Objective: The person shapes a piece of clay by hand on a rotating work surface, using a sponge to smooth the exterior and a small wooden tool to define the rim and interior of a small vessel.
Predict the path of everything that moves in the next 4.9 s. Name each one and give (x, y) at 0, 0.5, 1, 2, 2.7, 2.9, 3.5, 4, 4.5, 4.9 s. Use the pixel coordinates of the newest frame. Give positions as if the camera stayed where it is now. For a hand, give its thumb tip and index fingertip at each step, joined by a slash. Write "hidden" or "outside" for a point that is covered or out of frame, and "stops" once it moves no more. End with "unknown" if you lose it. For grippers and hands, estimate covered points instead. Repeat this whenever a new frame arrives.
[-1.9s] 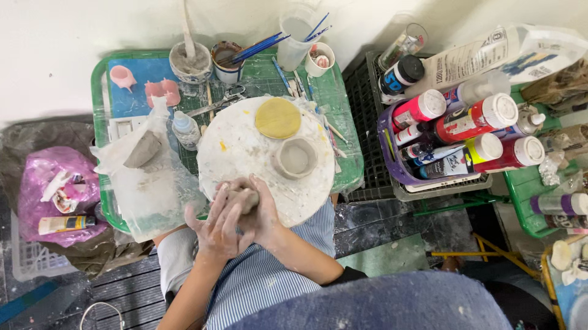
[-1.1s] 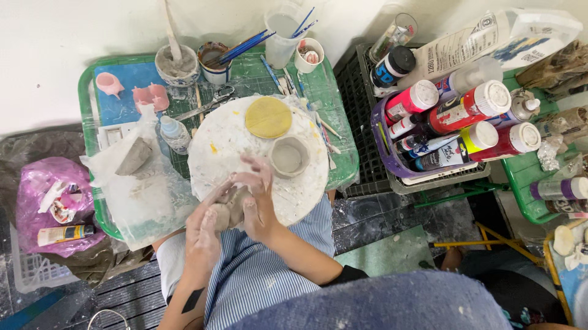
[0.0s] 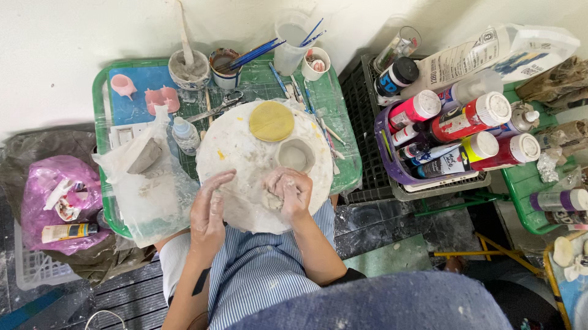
small grey clay lump: (276, 196) (206, 192) (210, 195) (228, 193) stops
left hand: (220, 193)/(229, 177) (183, 185)/(190, 175) (226, 187)/(218, 186) (247, 185)/(234, 181) stops
right hand: (288, 179)/(283, 198) (230, 218)/(230, 201) (281, 184)/(321, 148) (277, 172)/(300, 140) (282, 171)/(306, 144) (293, 174)/(317, 149) (284, 173)/(286, 165) (280, 170)/(285, 167) (281, 170)/(283, 162) (283, 183)/(281, 164)

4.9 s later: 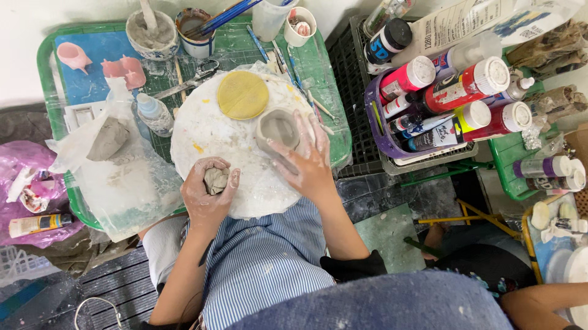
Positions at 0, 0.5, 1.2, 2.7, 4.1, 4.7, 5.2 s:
small grey clay lump: (216, 179) (215, 179) (215, 179) (214, 181) (202, 145) (216, 138) (216, 138)
wooden modelling tool: (148, 15) (148, 15) (148, 15) (148, 15) outside (309, 100) (315, 164)
left hand: (235, 170)/(219, 166) (235, 171)/(219, 165) (235, 171)/(220, 165) (231, 171)/(222, 169) (224, 150)/(221, 130) (254, 154)/(251, 135) (259, 160)/(270, 144)
right hand: (274, 163)/(270, 143) (277, 164)/(275, 146) (274, 158)/(275, 147) (269, 164)/(273, 146) outside/(140, 4) (337, 101)/(329, 104) (322, 164)/(323, 160)

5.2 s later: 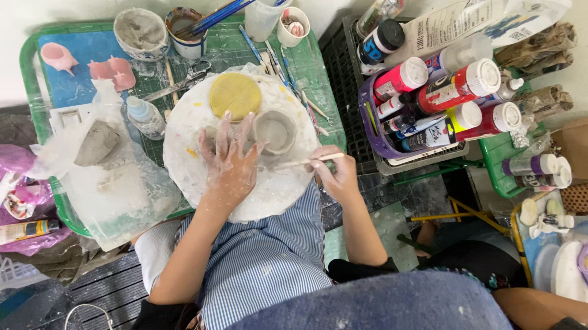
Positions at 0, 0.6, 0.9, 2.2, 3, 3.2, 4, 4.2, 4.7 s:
wooden modelling tool: (308, 161) (309, 152) (297, 163) (296, 171) (306, 156) (311, 153) (306, 164) (284, 159) (313, 160)
right hand: (314, 161)/(315, 157) (313, 154)/(319, 150) (298, 166)/(300, 162) (294, 179)/(298, 169) (315, 166)/(315, 161) (327, 161)/(326, 157) (318, 167)/(322, 166) (300, 168)/(300, 164) (326, 162)/(329, 154)

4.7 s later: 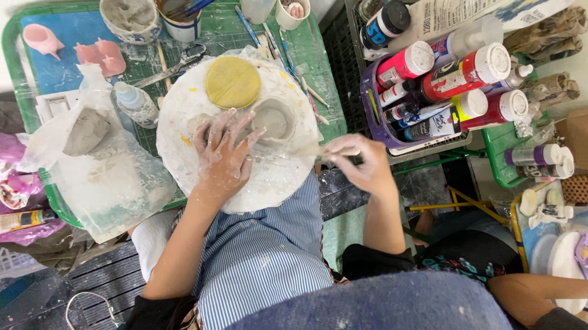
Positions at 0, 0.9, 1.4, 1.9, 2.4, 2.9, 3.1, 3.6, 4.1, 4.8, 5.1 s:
wooden modelling tool: (317, 153) (307, 144) (320, 140) (299, 148) (285, 156) (301, 149) (312, 159) (318, 150) (304, 162) (319, 119) (310, 105)
small grey clay vessel: (273, 122) (272, 120) (272, 120) (272, 120) (271, 118) (271, 120) (269, 122) (273, 123) (274, 127) (279, 132) (281, 137)
left hand: (245, 156)/(262, 130) (242, 156)/(256, 124) (243, 154)/(255, 123) (242, 153)/(250, 119) (242, 152)/(242, 114) (241, 153)/(246, 116) (238, 152)/(243, 116) (238, 151)/(244, 119) (269, 163)/(263, 141) (263, 165)/(248, 125) (275, 109)/(277, 78)
right hand: (329, 155)/(333, 147) (329, 150)/(330, 147) (343, 147)/(341, 143) (319, 157)/(317, 153) (302, 167)/(300, 165) (323, 158)/(320, 154) (332, 163)/(329, 156) (344, 152)/(337, 142) (325, 158)/(317, 151) (336, 113)/(342, 110) (310, 104)/(314, 95)

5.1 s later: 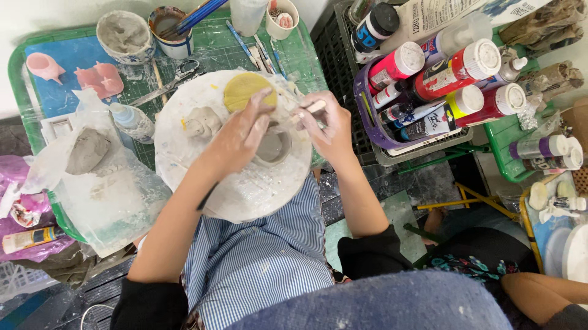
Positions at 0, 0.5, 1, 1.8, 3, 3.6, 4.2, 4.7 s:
wooden modelling tool: (301, 112) (312, 102) (295, 115) (305, 132) (178, 40) (154, 15) (157, 25) (229, 47)
left hand: (266, 117)/(267, 88) (261, 114)/(266, 90) (263, 117)/(269, 94) (262, 120)/(271, 99) (160, 194)/(147, 134) (164, 189)/(164, 130) (176, 180)/(176, 129) (196, 167)/(190, 115)
right hand: (301, 111)/(305, 102) (313, 96)/(317, 88) (300, 112)/(305, 103) (313, 127)/(317, 121) (185, 19)/(183, 15) outside (175, 5)/(171, 14) (279, 30)/(267, 28)

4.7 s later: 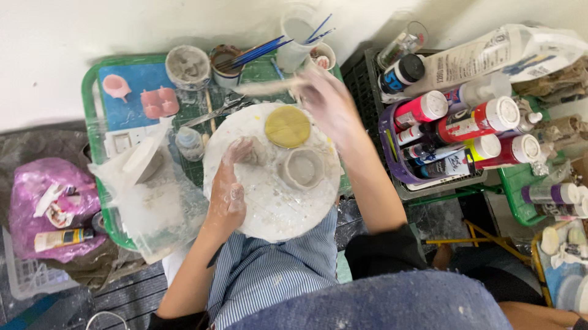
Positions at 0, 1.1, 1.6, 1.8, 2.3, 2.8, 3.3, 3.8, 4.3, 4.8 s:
wooden modelling tool: (271, 86) (324, 147) (329, 164) (328, 172) (339, 168) (330, 183) (328, 179) (333, 179) (326, 190) (355, 174)
small grey clay vessel: (302, 169) (304, 180) (302, 180) stops
left hand: (240, 183)/(237, 139) (301, 151)/(306, 130) (301, 150)/(309, 127) (300, 149)/(308, 129) (306, 157)/(310, 135) (311, 159)/(319, 143) (312, 159)/(320, 146) (312, 158)/(319, 150) (311, 159)/(316, 146) (299, 159)/(308, 135)
right hand: (315, 76)/(305, 73) (321, 154)/(318, 147) (328, 171)/(327, 164) (329, 180)/(330, 171) (337, 171)/(342, 161) (327, 196)/(334, 187) (325, 186)/(328, 180) (333, 184)/(336, 172) (322, 199)/(330, 191) (360, 169)/(365, 162)

